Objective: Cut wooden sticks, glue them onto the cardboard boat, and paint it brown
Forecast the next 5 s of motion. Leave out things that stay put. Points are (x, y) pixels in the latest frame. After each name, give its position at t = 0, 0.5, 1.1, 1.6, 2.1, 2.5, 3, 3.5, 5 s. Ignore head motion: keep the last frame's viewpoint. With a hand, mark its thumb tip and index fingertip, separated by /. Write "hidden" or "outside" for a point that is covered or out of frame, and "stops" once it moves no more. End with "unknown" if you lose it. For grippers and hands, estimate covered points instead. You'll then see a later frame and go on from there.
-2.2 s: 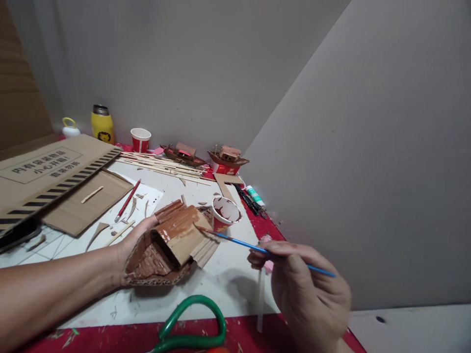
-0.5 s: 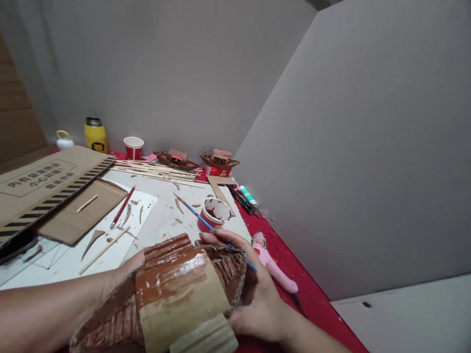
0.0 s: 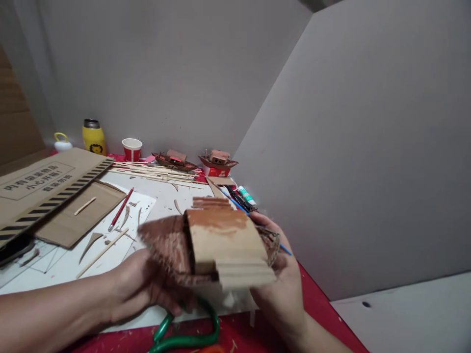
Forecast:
partly painted cardboard boat: (215, 250) (205, 238) (201, 233) (201, 232) (187, 221) (187, 225) (195, 241) (197, 244) (203, 264)
thin blue paintbrush: (247, 212) (243, 217) (236, 219) (239, 221) (291, 222) (283, 260) (257, 245) (252, 236) (242, 215)
left hand: (187, 265)/(197, 266) (203, 274)/(207, 264) (198, 252)/(201, 220) (197, 250)/(194, 212) (187, 236)/(175, 208) (187, 244)/(169, 208) (192, 259)/(176, 210) (194, 263)/(175, 210) (199, 281)/(199, 235)
right hand: (239, 276)/(252, 217) (224, 266)/(244, 217) (222, 263)/(239, 219) (222, 264)/(241, 220) (297, 238)/(293, 221) (320, 281)/(291, 257) (282, 249)/(270, 246) (278, 234)/(266, 235) (248, 217)/(241, 214)

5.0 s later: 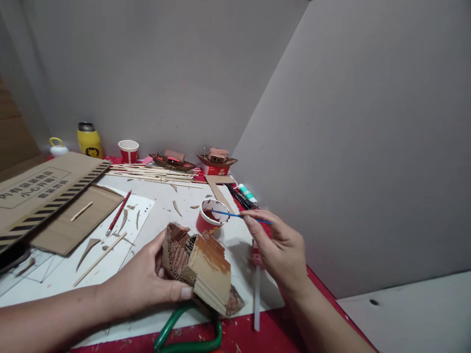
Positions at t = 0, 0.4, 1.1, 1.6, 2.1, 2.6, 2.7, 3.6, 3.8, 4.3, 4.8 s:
partly painted cardboard boat: (202, 270) (200, 262) (198, 256) (200, 258) (201, 259) (200, 258) (200, 258) (199, 251) stops
thin blue paintbrush: (241, 217) (247, 214) (259, 222) (243, 235) (242, 238) (247, 230) (250, 226) (236, 228) (236, 236) (237, 228) (237, 231)
left hand: (197, 289)/(197, 239) (193, 276)/(191, 230) (190, 271)/(186, 227) (191, 275)/(187, 228) (192, 275)/(187, 231) (192, 272)/(187, 228) (192, 272)/(187, 229) (192, 266)/(185, 224) (192, 266)/(183, 222) stops
right hand: (247, 218)/(240, 216) (259, 216)/(254, 213) (280, 213)/(275, 217) (265, 221)/(258, 225) (265, 222)/(258, 226) (270, 223)/(262, 224) (270, 221)/(262, 223) (265, 224)/(256, 225) (263, 225)/(253, 228) (263, 218)/(256, 228) (261, 220)/(252, 232)

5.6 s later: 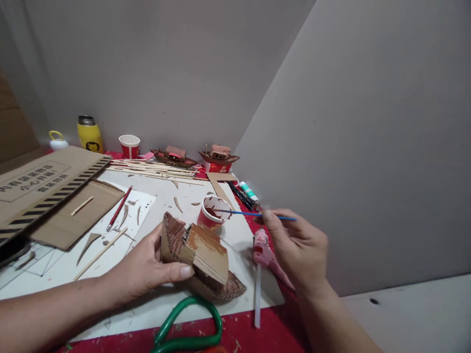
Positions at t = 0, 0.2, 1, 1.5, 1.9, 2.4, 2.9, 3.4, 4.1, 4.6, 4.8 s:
thin blue paintbrush: (252, 215) (245, 219) (247, 210) (266, 204) (245, 230) (239, 224) (244, 222) (246, 220) (242, 232) (246, 223) (247, 225)
right hand: (264, 213)/(259, 219) (248, 217)/(244, 219) (260, 210)/(255, 209) (286, 201)/(279, 205) (268, 212)/(263, 219) (261, 212)/(255, 218) (267, 212)/(258, 215) (270, 212)/(260, 214) (270, 219)/(260, 223) (273, 215)/(262, 217) (272, 214)/(263, 217)

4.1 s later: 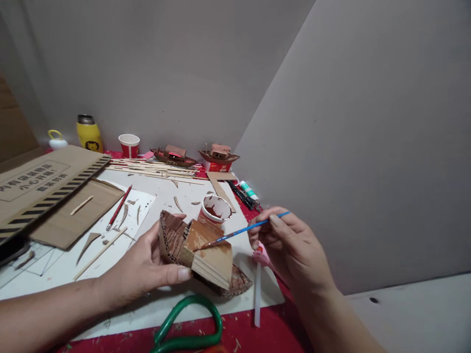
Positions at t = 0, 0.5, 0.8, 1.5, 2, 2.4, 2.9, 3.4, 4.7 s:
thin blue paintbrush: (242, 231) (246, 223) (247, 225) (250, 234) (253, 234) (251, 235) (254, 237) (253, 231) (258, 227)
right hand: (270, 218)/(260, 223) (273, 214)/(262, 217) (272, 214)/(263, 216) (274, 213)/(266, 220) (277, 213)/(269, 221) (275, 215)/(266, 224) (275, 214)/(267, 223) (279, 214)/(269, 219) (286, 218)/(276, 226)

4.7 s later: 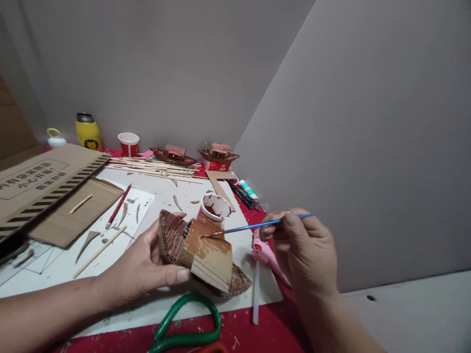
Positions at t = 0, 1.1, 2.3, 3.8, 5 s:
partly painted cardboard boat: (204, 255) (203, 255) (200, 252) (197, 241) (188, 229)
thin blue paintbrush: (258, 226) (277, 229) (296, 234) (291, 244) (240, 200)
left hand: (194, 272)/(193, 222) (196, 277)/(188, 217) (191, 277)/(178, 212) (192, 260)/(172, 198) (183, 238)/(171, 199)
right hand: (285, 216)/(275, 224) (299, 222)/(291, 225) (327, 231)/(316, 233) (325, 231)/(311, 239) (250, 195)/(245, 200)

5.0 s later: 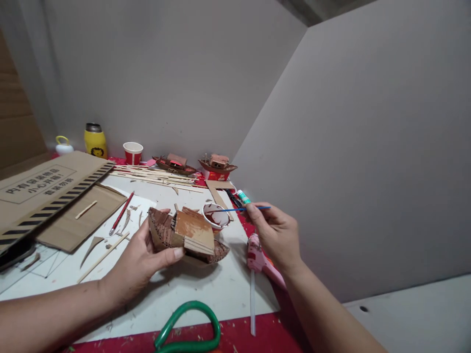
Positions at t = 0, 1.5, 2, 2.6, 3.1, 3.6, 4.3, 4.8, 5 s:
partly painted cardboard boat: (190, 236) (196, 244) (199, 246) (200, 249) (203, 253) (205, 258) (205, 259) (205, 258) (204, 255)
thin blue paintbrush: (238, 210) (239, 238) (250, 235) (257, 244) (246, 234) (247, 236) (248, 238) (261, 239) (260, 236)
left hand: (186, 244)/(175, 207) (192, 256)/(183, 217) (194, 259)/(179, 211) (194, 262)/(180, 211) (195, 267)/(183, 214) (195, 272)/(188, 221) (196, 274)/(190, 223) (194, 272)/(184, 215) (194, 269)/(183, 213)
right hand: (248, 206)/(243, 210) (259, 224)/(257, 235) (275, 223)/(270, 231) (276, 221)/(274, 237) (269, 221)/(265, 232) (269, 221)/(263, 231) (271, 221)/(266, 233) (279, 219)/(279, 233) (278, 219)/(277, 233)

